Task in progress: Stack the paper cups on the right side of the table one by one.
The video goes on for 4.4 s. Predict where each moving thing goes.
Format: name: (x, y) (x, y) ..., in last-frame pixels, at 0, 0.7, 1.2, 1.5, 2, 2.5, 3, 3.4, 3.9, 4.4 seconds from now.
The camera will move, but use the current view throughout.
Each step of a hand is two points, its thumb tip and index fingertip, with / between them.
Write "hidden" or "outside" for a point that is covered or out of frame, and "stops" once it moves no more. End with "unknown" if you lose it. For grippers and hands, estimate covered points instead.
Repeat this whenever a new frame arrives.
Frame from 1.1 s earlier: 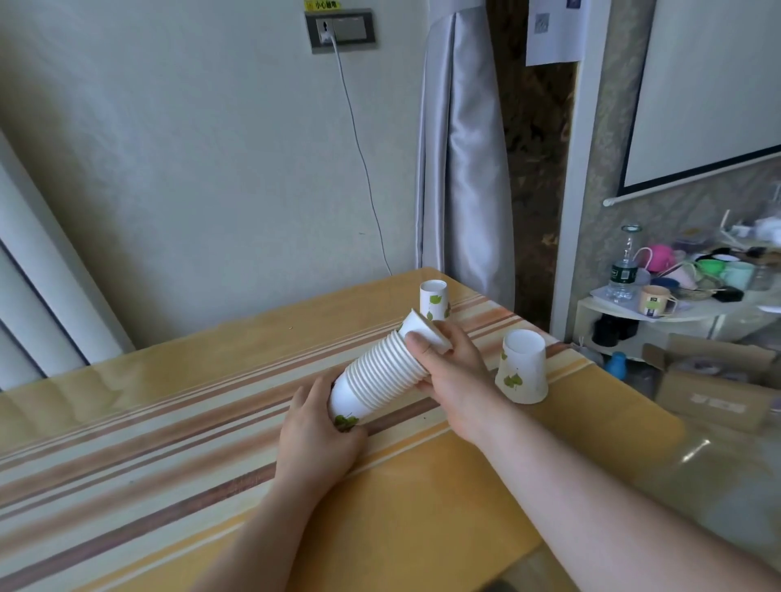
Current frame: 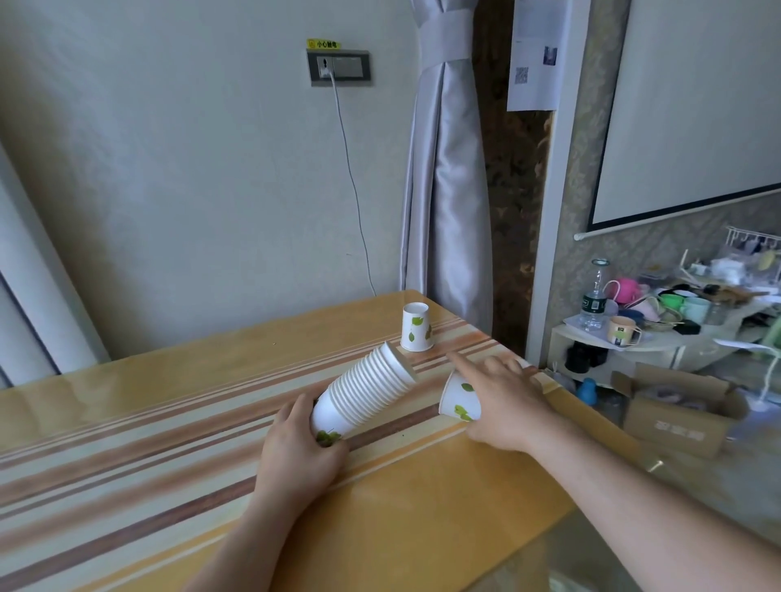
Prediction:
stack of white paper cups: (361, 393) (358, 392) (344, 376) (327, 372) (328, 371) (330, 371) (329, 372) (328, 378) (329, 379) (227, 376)
white paper cup with green leaves: (463, 397) (420, 339) hidden hidden hidden hidden hidden hidden hidden hidden
white paper cup with green leaves: (416, 327) (416, 327) (416, 327) (411, 323) (425, 333) (438, 348) (378, 298) (357, 312) (342, 330) hidden
left hand: (336, 445)/(330, 399) (335, 444)/(328, 400) (335, 428)/(317, 403) (339, 422)/(307, 387) (340, 418)/(308, 389) (338, 420)/(306, 387) (333, 423)/(308, 392) (334, 425)/(307, 391) (333, 429)/(307, 394) (269, 432)/(250, 415)
right hand: (466, 425)/(450, 350) (409, 343)/(421, 322) (399, 335)/(405, 324) (409, 334)/(410, 294) (427, 345)/(427, 317) (426, 357)/(445, 323) (379, 298)/(379, 288) (347, 331)/(364, 298) (326, 334)/(357, 290) (221, 421)/(245, 365)

